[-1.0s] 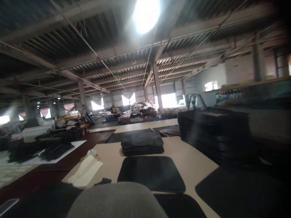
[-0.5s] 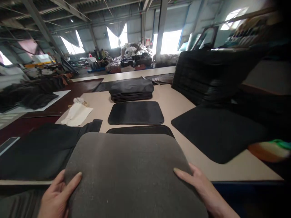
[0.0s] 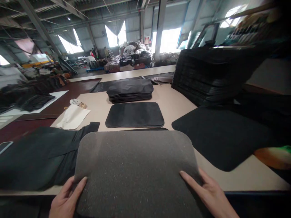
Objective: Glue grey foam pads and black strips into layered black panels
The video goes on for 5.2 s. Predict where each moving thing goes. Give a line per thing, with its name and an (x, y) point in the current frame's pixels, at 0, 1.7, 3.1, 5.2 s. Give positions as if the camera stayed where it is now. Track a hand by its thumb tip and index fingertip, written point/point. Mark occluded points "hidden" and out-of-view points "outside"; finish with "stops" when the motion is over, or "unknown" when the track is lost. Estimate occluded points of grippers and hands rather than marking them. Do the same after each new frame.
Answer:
grey foam pad: (135, 173) (144, 167) (139, 156) (139, 156)
left hand: (84, 181)/(83, 178) (92, 177)/(93, 170) (104, 157)/(100, 158) (101, 163)/(95, 154)
right hand: (183, 171)/(180, 164) (184, 169)/(182, 160) (174, 148)/(175, 147) (176, 161)/(179, 148)

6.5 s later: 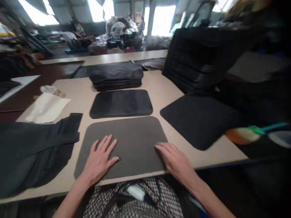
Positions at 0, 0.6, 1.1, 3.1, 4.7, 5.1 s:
amber glue bottle with green nozzle: (243, 135) (243, 135) (243, 135) (243, 135) (113, 139) (104, 143)
left hand: (117, 156)/(117, 140) (116, 156)/(117, 140) (115, 154)/(117, 140) (129, 114)/(132, 112) (117, 170)/(113, 147) (115, 169)/(112, 148)
right hand: (166, 155)/(154, 148) (156, 172)/(154, 159) (171, 145)/(167, 137) (224, 150)/(224, 145) (98, 148)/(103, 135) (85, 154)/(91, 138)

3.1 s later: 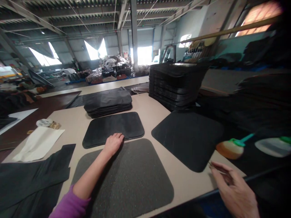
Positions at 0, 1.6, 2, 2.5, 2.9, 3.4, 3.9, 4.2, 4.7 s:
amber glue bottle with green nozzle: (231, 149) (94, 180) (82, 187) (91, 156) (93, 156) (90, 147) (74, 200) (79, 182) (86, 160)
left hand: (122, 140)/(124, 138) (108, 215)/(105, 183) (106, 215)/(103, 184) (104, 213)/(103, 183) (105, 213)/(103, 183) (104, 214)/(102, 183) (107, 213)/(103, 183) (105, 213)/(102, 183) (104, 212)/(102, 182)
right hand: (213, 170)/(213, 164) (85, 187)/(92, 170) (71, 197)/(80, 176) (80, 160)/(93, 149) (82, 161)/(94, 150) (79, 151)/(91, 144) (67, 216)/(65, 192) (75, 195)/(71, 177) (79, 169)/(81, 154)

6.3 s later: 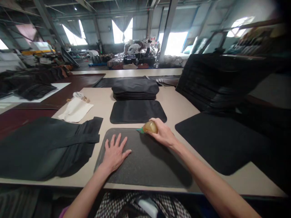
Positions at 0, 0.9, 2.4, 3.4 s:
amber glue bottle with green nozzle: (150, 128) (202, 134) (172, 189) (168, 180)
left hand: (130, 150)/(127, 137) (127, 150)/(126, 138) (120, 153)/(123, 145) (106, 167)/(109, 160)
right hand: (148, 131)/(149, 121) (197, 136)/(202, 127) (173, 196)/(172, 171) (164, 186)/(163, 167)

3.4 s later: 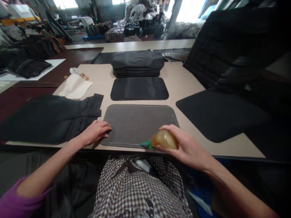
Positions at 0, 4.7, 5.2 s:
amber glue bottle with green nozzle: (164, 140) (278, 131) (278, 131)
black strip: (82, 114) (154, 140) (161, 129)
left hand: (109, 135)/(112, 130) (148, 112)/(146, 116) (155, 105)/(154, 105)

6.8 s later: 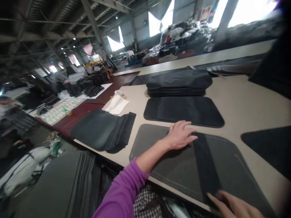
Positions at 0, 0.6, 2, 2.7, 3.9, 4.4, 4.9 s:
black strip: hidden (125, 130) (159, 163) (156, 150) hidden hidden (150, 153)
left hand: (196, 139)/(194, 132) (125, 134)/(127, 135) (156, 131)/(155, 134) (159, 126)/(159, 126) unknown

